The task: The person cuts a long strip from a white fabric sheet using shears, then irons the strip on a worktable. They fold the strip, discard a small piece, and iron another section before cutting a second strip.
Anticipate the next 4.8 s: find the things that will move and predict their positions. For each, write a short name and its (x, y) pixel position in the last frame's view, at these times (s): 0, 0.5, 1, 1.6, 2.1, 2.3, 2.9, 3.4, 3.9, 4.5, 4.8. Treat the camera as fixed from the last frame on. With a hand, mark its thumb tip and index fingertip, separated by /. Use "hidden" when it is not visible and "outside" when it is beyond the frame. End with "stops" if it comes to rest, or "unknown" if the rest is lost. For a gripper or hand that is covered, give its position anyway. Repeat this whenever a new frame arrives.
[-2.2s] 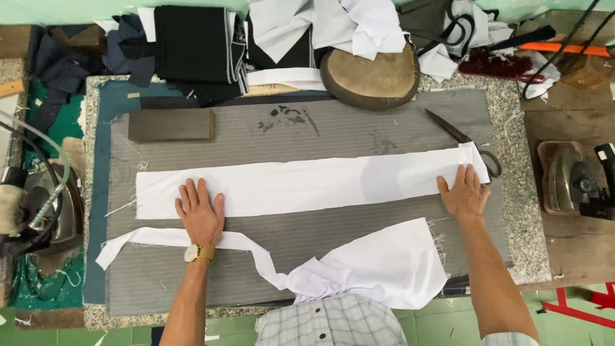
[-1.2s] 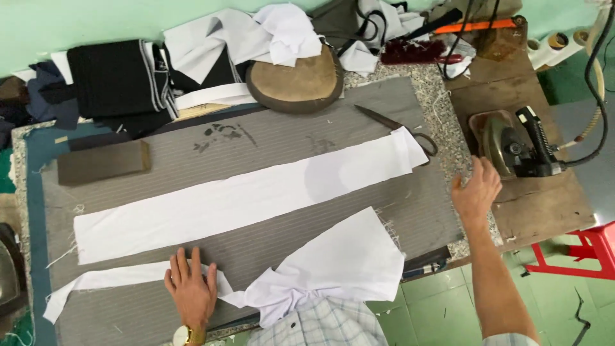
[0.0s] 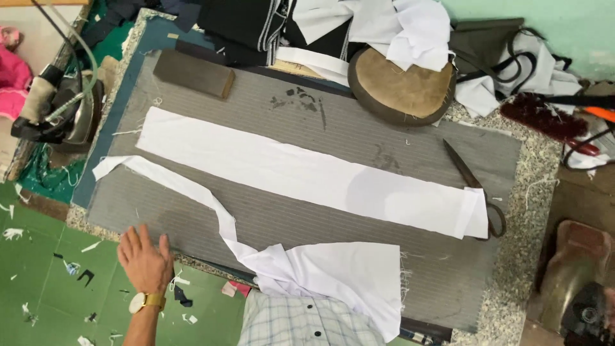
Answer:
steam iron with black handle: (579, 306) (374, 232) (275, 174) (389, 200) (240, 169) (194, 154) (133, 126) (120, 133) (222, 166) (413, 208) (399, 206)
left hand: (168, 234)/(146, 223) (201, 158)/(183, 139) (213, 146)/(199, 125) (211, 144)/(197, 121) (205, 145)/(196, 124) (184, 135)/(176, 115) (143, 149)/(136, 135) (111, 174)/(106, 161) (190, 138)/(174, 119) (196, 138)/(176, 117) (195, 138)/(177, 118)

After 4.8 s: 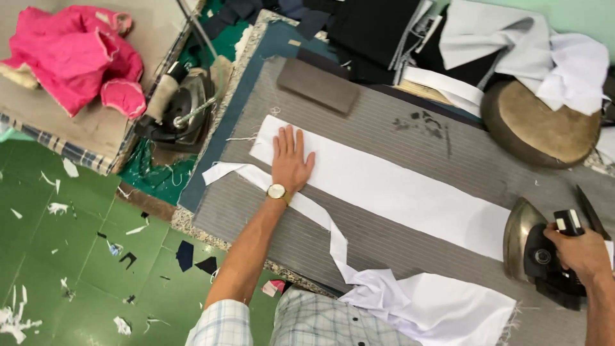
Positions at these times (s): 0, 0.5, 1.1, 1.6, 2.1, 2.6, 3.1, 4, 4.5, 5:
steam iron with black handle: (545, 255) (423, 213) (377, 193) (518, 236) (551, 257) (415, 204) (323, 162) (317, 171) (379, 204) (388, 206)
left hand: (313, 152)/(299, 131) (312, 153)/(298, 131) (313, 155)/(299, 130) (314, 153)/(299, 129) (314, 152)/(299, 128) (312, 152)/(298, 130) (255, 201)/(249, 188) (263, 204)/(258, 194) (362, 215)/(361, 205) (400, 247)/(386, 239)
right hand: (547, 231)/(546, 235) (412, 194)/(421, 190) (366, 180)/(366, 177) (528, 215)/(533, 212) (565, 235)/(566, 238) (405, 187)/(411, 177) (302, 149)/(306, 150) (300, 165)/(297, 169) (365, 191)/(362, 190) (372, 196)/(369, 194)

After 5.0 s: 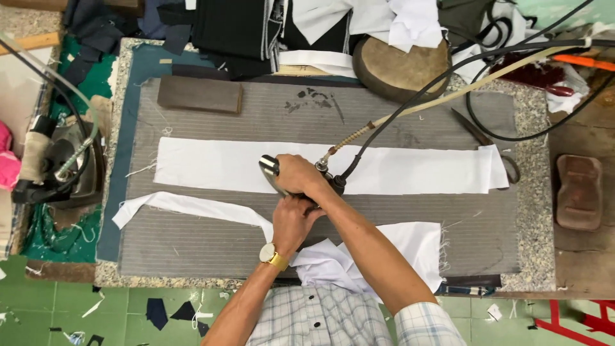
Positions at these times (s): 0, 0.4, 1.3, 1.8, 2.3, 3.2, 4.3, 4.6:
steam iron with black handle: (298, 181) (322, 179) (336, 171) (213, 156) (241, 156) (510, 197) (599, 195) (603, 189)
left hand: (325, 214)/(310, 212) (298, 205)/(287, 217) (217, 198)/(201, 183) (169, 238)/(160, 234) (242, 211)/(236, 202) (321, 216)/(310, 206) (272, 207)/(257, 201) (215, 176)/(193, 188)
right hand: (280, 177)/(278, 176) (303, 172)/(301, 169) (323, 161)/(327, 156) (192, 156)/(199, 161) (224, 160)/(223, 162) (498, 181)/(502, 188) unknown

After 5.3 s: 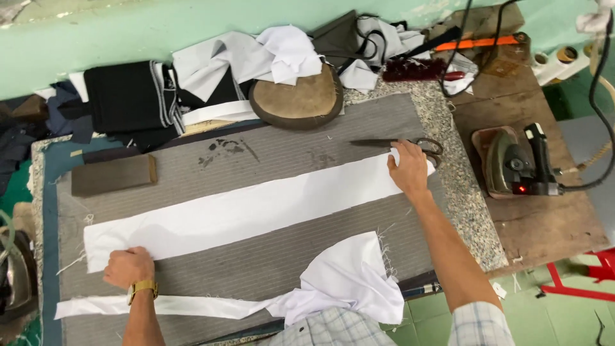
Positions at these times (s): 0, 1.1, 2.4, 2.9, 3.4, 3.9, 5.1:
wide white fabric strip: (259, 210) (276, 207) (281, 200) stops
white fabric remnant with long narrow tail: (336, 284) (336, 284) (342, 283) (292, 223) (287, 242) (294, 237) (250, 262)
left hand: (129, 250)/(128, 259) (292, 207)/(290, 204) (269, 298)/(265, 299) (177, 247)/(177, 244) (188, 273)/(176, 265) (206, 275)/(204, 270) (248, 297)/(253, 276)
right hand: (393, 156)/(394, 143) (391, 176)/(395, 165) (364, 255)/(369, 244) (370, 196)/(374, 193) (354, 261)/(370, 250) (362, 274)/(366, 268) (220, 280)/(209, 275)

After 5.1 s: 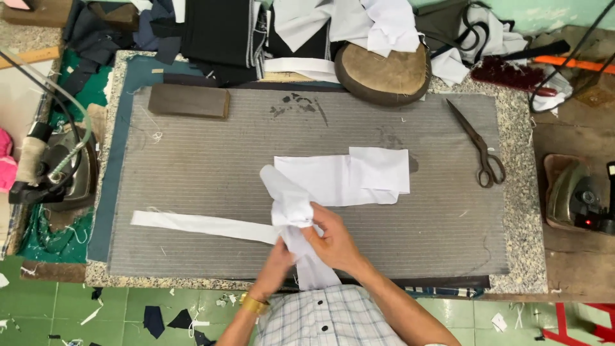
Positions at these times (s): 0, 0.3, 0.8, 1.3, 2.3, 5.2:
white fabric remnant with long narrow tail: (296, 221) (308, 225) (231, 249) (248, 332) outside hidden
left hand: (302, 249)/(307, 232) (308, 255)/(300, 261) (218, 223)/(224, 213) (262, 316)/(262, 326) outside outside/(1, 303)
right hand: (300, 221)/(288, 215) (338, 192)/(346, 187) (257, 281)/(257, 266) (257, 288)/(237, 292) outside unknown

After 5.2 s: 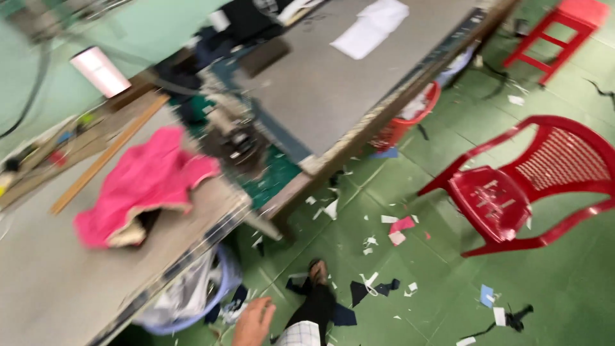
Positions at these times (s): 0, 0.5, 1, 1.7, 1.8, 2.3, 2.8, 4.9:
wide white fabric strip: (370, 27) (370, 27) (370, 27) (370, 27) (375, 25) (380, 24) (372, 14) (367, 18)
left hand: (272, 307)/(271, 298) (346, 161)/(341, 159) (356, 115)/(346, 121) (357, 81)/(354, 87) (361, 75)/(360, 79) (380, 52)/(379, 53) (338, 65)/(340, 73) (281, 93)/(288, 91)

